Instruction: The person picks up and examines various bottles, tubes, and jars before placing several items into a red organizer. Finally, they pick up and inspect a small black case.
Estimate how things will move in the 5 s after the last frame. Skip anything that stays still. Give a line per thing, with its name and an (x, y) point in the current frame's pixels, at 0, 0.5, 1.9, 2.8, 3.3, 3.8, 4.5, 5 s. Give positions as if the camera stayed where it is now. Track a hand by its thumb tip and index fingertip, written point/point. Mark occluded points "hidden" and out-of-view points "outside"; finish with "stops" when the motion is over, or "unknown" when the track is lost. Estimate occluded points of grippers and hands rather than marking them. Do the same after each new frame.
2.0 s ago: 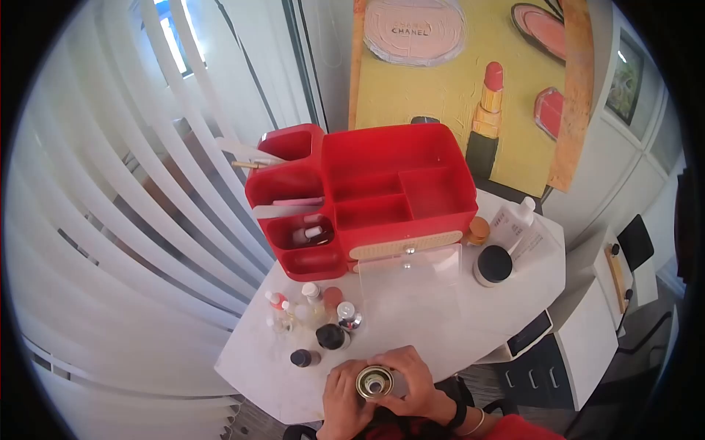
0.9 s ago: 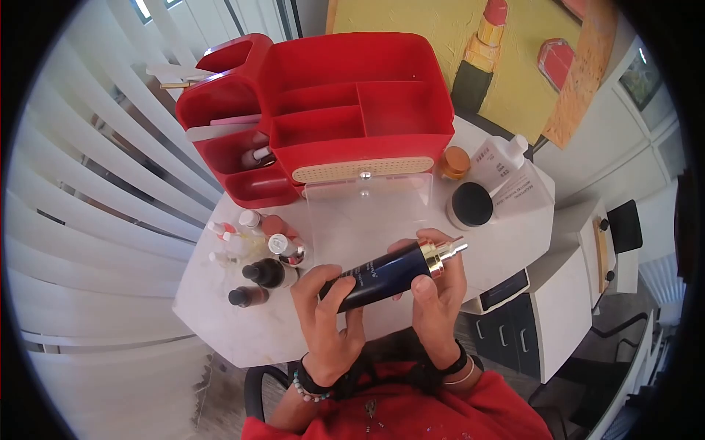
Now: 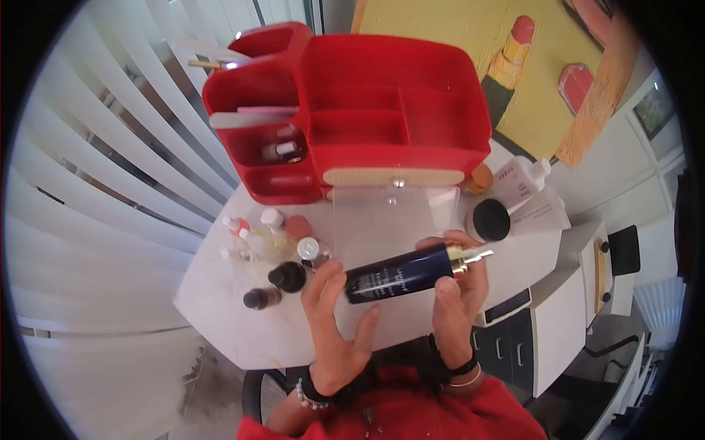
navy bottle with gold pump: (408, 273) (415, 12) (324, 41) stops
shiny silver and purple bottle: (314, 254) (314, 254) (322, 253) (381, 288) (382, 288) (385, 288) (340, 313) (345, 310)
coral cosmetic stick: (301, 231) (301, 231) (301, 231) (301, 231) (301, 231) (301, 231) (298, 232) (331, 224)
left hand: (371, 308)/(344, 276) (372, 317)/(371, 295) (343, 308)/(334, 293) (356, 320)/(331, 289) (364, 320)/(339, 296) (373, 319)/(350, 285) (363, 324)/(330, 298) (364, 324)/(334, 297)
right hand: (439, 281)/(444, 231) (406, 14)/(444, 6) (329, 260)/(331, 236) (405, 280)/(394, 249) (403, 278)/(397, 260) (391, 282)/(392, 262) (296, 246)/(285, 213) (336, 234)/(345, 192)

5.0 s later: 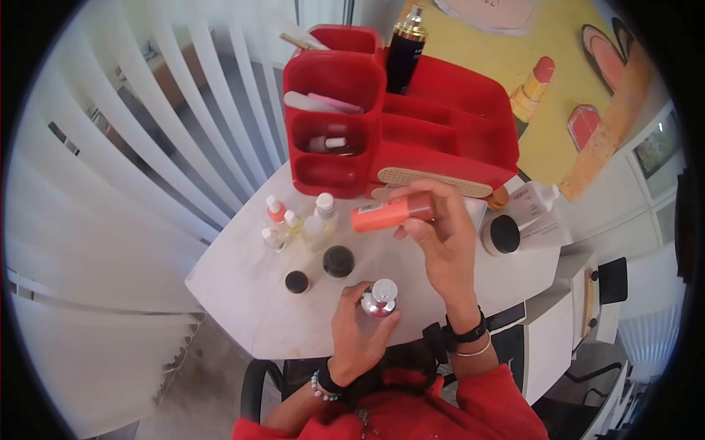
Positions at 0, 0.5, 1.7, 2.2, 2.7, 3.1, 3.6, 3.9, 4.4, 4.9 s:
shiny silver and purple bottle: (380, 300) (372, 300) (399, 284) (393, 287) (388, 289) (385, 293) (387, 294) (388, 291) (395, 284) (400, 289)
coral cosmetic stick: (391, 213) (438, 62) (399, 75) stops
small dark bottle with white label and black cap: (297, 282) (297, 282) hidden (279, 301) (437, 191) (463, 73) (416, 83) stops
left hand: (398, 314)/(372, 287) (394, 314)/(369, 286) (390, 309)/(370, 281) (392, 306)/(374, 276) (397, 307)/(374, 280) (400, 309)/(375, 281) (398, 310)/(376, 280) (401, 309)/(370, 277) (394, 308)/(362, 277) (386, 311)/(376, 285)
right hand: (405, 219)/(413, 185) (455, 60)/(473, 39) (295, 296)/(278, 278) (310, 301)/(297, 299) (484, 198)/(499, 179) (478, 57)/(483, 45) (437, 69)/(445, 52) (426, 250)/(428, 222) (425, 267)/(416, 243) (424, 277)/(427, 254)

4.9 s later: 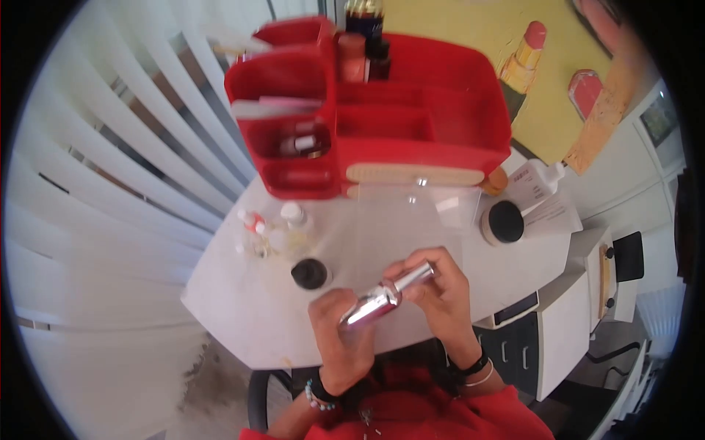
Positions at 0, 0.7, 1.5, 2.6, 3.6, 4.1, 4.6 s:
shiny silver and purple bottle: (383, 297) (427, 29) (397, 38) stops
spray bottle with black top and white label: (311, 274) (311, 274) (311, 274) (344, 292) (468, 35) (421, 49) (424, 50)
left hand: (370, 321)/(352, 299) (368, 311)/(360, 288) (339, 318)/(321, 311) (348, 309)/(323, 289) (356, 308)/(323, 283) (359, 311)/(339, 288) (357, 311)/(342, 287)
right hand: (403, 289)/(408, 261) (440, 12)/outside (378, 197)/(388, 156) (351, 298)/(348, 266) (476, 33)/(495, 14) (421, 42)/(437, 29) (458, 153)/(464, 130)

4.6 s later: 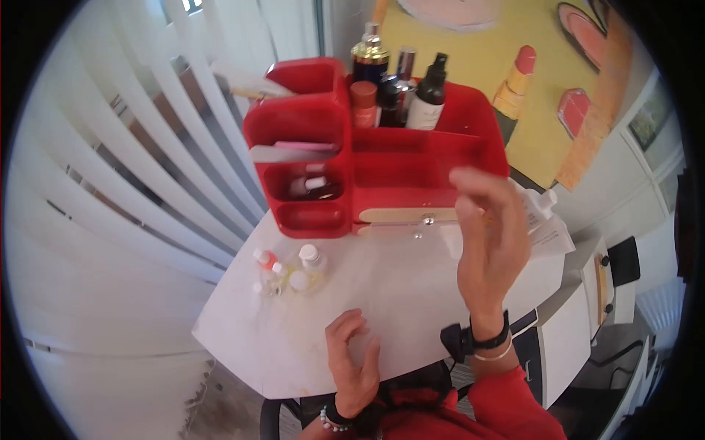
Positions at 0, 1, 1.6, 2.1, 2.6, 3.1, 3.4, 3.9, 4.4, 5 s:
clear bottle of pale yellow liquid: (304, 283) hidden (320, 296) (366, 320) (369, 322) (375, 318) (379, 326) (405, 278) (380, 126) (372, 124)
left hand: (373, 339)/(360, 318) (370, 340)/(327, 317) (354, 337)/(321, 316) (328, 357)/(330, 314) (338, 356)/(338, 319) (352, 348)/(347, 320) (346, 354)/(362, 330) (353, 348)/(356, 322) (356, 341)/(358, 321) (358, 339)/(358, 319)
right hand: (464, 200)/(468, 182) (312, 306)/(288, 274) (337, 310)/(332, 292) (396, 310)/(389, 290) (399, 307)/(393, 285) (406, 300)/(400, 281) (401, 311)/(400, 289) (439, 266)/(439, 248) (393, 105)/(390, 86) (318, 268)/(306, 250)

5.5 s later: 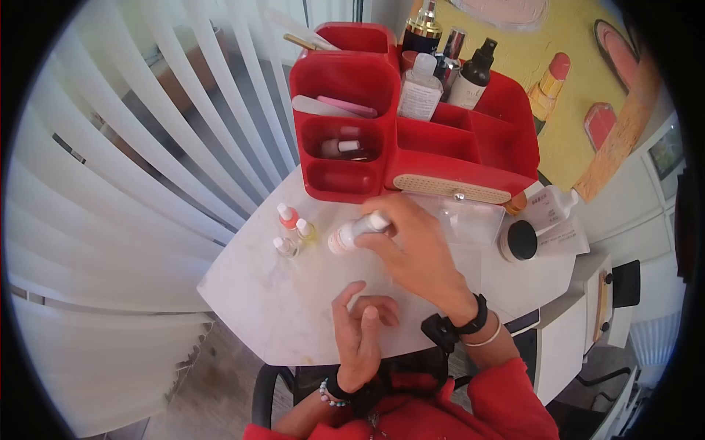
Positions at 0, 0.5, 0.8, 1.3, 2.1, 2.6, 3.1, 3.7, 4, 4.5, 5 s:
small white pump bottle with silver collar: (356, 232) (387, 292) (393, 291) (461, 108) (427, 125) (434, 128) (508, 110) (455, 107) stops
left hand: (370, 307)/(361, 282) (387, 323)/(358, 286) (391, 312)/(366, 287) (390, 307)/(375, 287) (391, 305)/(377, 287) (392, 304)/(381, 288) (393, 304)/(384, 288) (391, 305)/(384, 291) (397, 306)/(389, 291) (406, 305)/(396, 292) (409, 303)/(398, 291)
right hand: (362, 243)/(360, 221) (399, 285)/(405, 263) (414, 283)/(413, 261) (482, 109)/(495, 83) (439, 126)/(446, 90) (448, 128)/(453, 92) (526, 112)/(544, 91) (466, 111)/(478, 75) (510, 180)/(526, 157) (576, 252)/(591, 246) (554, 242)/(568, 240)

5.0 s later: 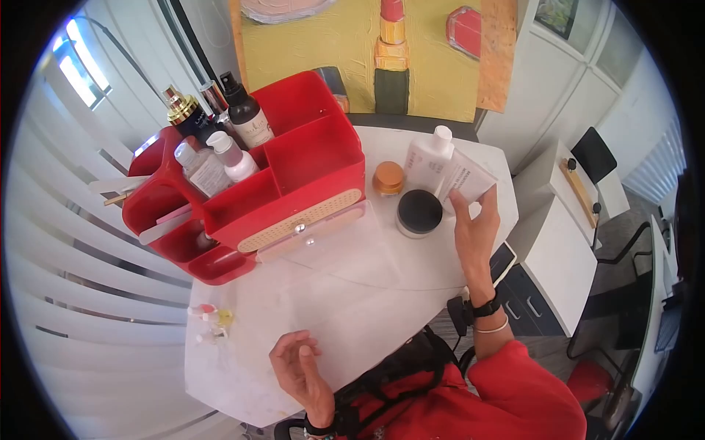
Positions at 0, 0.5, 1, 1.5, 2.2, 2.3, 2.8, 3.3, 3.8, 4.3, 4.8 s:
white squeeze tube: (463, 183) (469, 186) (486, 196) (411, 248) (375, 268) (376, 267) (392, 192) (359, 178) (347, 183) (350, 192) (352, 188)
left hand: (303, 345)/(297, 335) (303, 346)/(298, 337) (304, 346)/(300, 337) (302, 347)/(299, 338) (303, 347)/(301, 338) (305, 347)/(302, 339) (306, 346)/(304, 339) (308, 347)/(303, 339) (309, 346)/(306, 338) (311, 345)/(310, 338) (314, 345)/(312, 339)
right hand: (454, 191)/(473, 178) (463, 196)/(476, 183) (481, 203)/(497, 190) (401, 262)/(416, 224) (370, 279)/(378, 245) (371, 277)/(378, 243) (390, 197)/(402, 161) (353, 184)/(365, 155) (342, 192)/(352, 160) (345, 199)/(356, 168) (348, 193)/(364, 175)

